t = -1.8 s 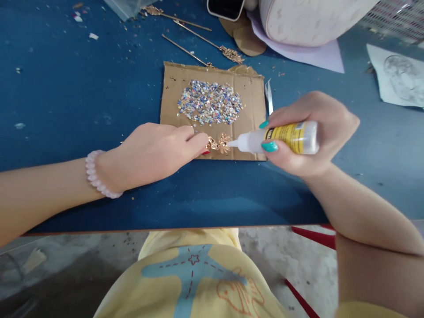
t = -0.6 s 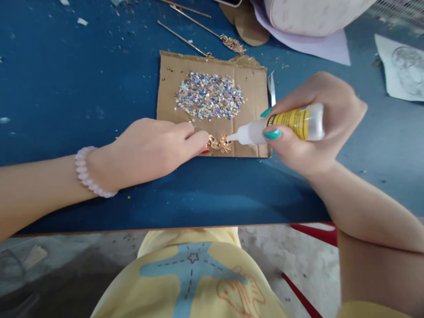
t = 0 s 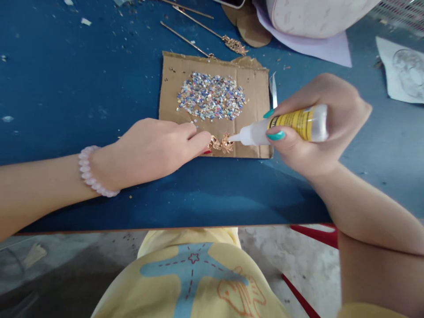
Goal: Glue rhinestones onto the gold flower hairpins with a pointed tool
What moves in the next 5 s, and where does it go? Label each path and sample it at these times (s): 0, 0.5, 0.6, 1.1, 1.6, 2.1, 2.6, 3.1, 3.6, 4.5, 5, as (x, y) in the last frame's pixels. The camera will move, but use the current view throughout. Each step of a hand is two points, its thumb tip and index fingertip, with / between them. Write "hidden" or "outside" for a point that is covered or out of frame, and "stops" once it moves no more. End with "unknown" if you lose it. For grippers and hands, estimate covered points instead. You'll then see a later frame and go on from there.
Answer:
glue bottle with yellow label: (281, 129) (282, 129) (282, 131) (288, 125) (287, 124) (292, 121) (294, 119) (292, 118) (302, 114) (291, 121) (290, 126)
right hand: (260, 141)/(270, 127) (255, 146)/(270, 127) (252, 147)/(270, 127) (274, 129)/(273, 120) (273, 127)/(275, 122) (278, 116)/(279, 120) (297, 105)/(282, 116) (293, 103)/(283, 114) (315, 94)/(280, 111) (296, 104)/(279, 116) (286, 115)/(280, 124)

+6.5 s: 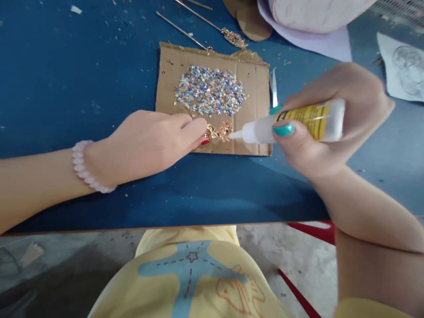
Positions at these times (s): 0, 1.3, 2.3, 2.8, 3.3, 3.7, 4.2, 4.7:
glue bottle with yellow label: (290, 125) (296, 117) (307, 107) (287, 119) (272, 124) (271, 128) (281, 127) (275, 134)
right hand: (275, 122)/(276, 124) (281, 109)/(280, 114) (303, 93)/(290, 105) (277, 111)/(277, 117) (255, 128)/(266, 125) (253, 131)/(264, 128) (263, 127)/(269, 126) (241, 144)/(264, 132)

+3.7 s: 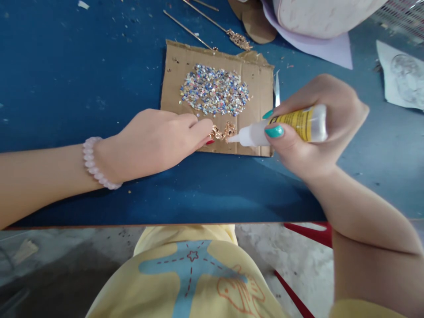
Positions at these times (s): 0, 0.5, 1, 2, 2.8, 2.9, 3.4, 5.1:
glue bottle with yellow label: (280, 129) (289, 128) (282, 135) (295, 136) (281, 128) (280, 129) (281, 129) (280, 112)
right hand: (263, 131)/(271, 129) (273, 127)/(275, 127) (249, 144)/(270, 133) (255, 143)/(283, 134) (256, 131)/(269, 122) (254, 134)/(269, 123) (255, 136)/(271, 125) (293, 109)/(264, 104)

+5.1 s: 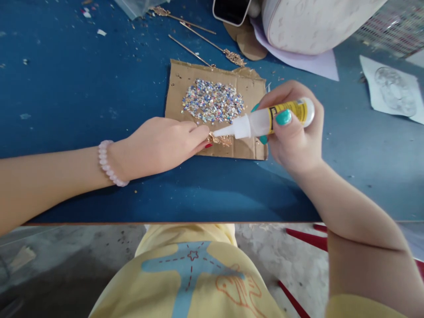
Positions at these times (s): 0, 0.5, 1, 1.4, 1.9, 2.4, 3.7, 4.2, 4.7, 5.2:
glue bottle with yellow label: (267, 121) (271, 120) (275, 123) (272, 121) (277, 117) (282, 112) (285, 81) (299, 59) (295, 64) (327, 39)
gold flower hairpin: (212, 138) (212, 137) (212, 137) (212, 137) (212, 136) (213, 137) (214, 141) (206, 103) (152, 31) (160, 45)
left hand: (206, 142)/(194, 140) (205, 140)/(193, 140) (205, 141)/(193, 142) (204, 141)/(193, 142) (204, 140)/(194, 140) (204, 140)/(191, 142) (207, 147)/(194, 146) (201, 116)/(193, 127) (165, 51)/(164, 61) (171, 62)/(172, 66)
right hand: (274, 119)/(255, 114) (274, 115)/(261, 111) (275, 121)/(263, 118) (271, 119)/(261, 115) unknown

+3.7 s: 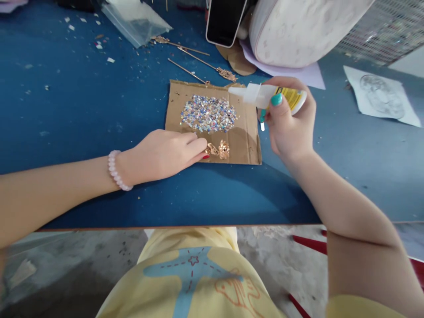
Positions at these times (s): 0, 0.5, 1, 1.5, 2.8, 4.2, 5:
glue bottle with yellow label: (268, 96) (286, 72) (285, 73) (313, 52) hidden (308, 78) (308, 78)
gold flower hairpin: (211, 148) (201, 116) (154, 62) (161, 71) (129, 37) (172, 80) (176, 82)
metal tweezers: (261, 117) (261, 117) (261, 117) (261, 117) (261, 117) (269, 100) (250, 124)
left hand: (204, 154)/(192, 154) (197, 127)/(191, 137) (165, 76)/(164, 84) (170, 83)/(170, 87) (150, 53)/(143, 56) (174, 91)/(175, 93) (176, 93)/(178, 97)
right hand: (277, 94)/(267, 86) (280, 91)/(279, 73) (269, 97)/(276, 77) (296, 72)/(300, 63) unknown

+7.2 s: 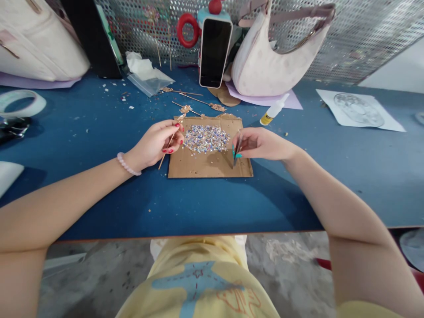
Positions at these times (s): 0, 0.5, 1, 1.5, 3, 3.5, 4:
metal tweezers: (237, 150) (240, 135) (239, 137) (232, 143) (232, 141) (234, 136) (229, 142)
right hand: (237, 157)/(233, 150) (236, 148)/(237, 139) (233, 148)/(237, 138) (226, 150)/(231, 140) (225, 149)/(232, 138) (227, 145)/(232, 138) (222, 149)/(224, 143)

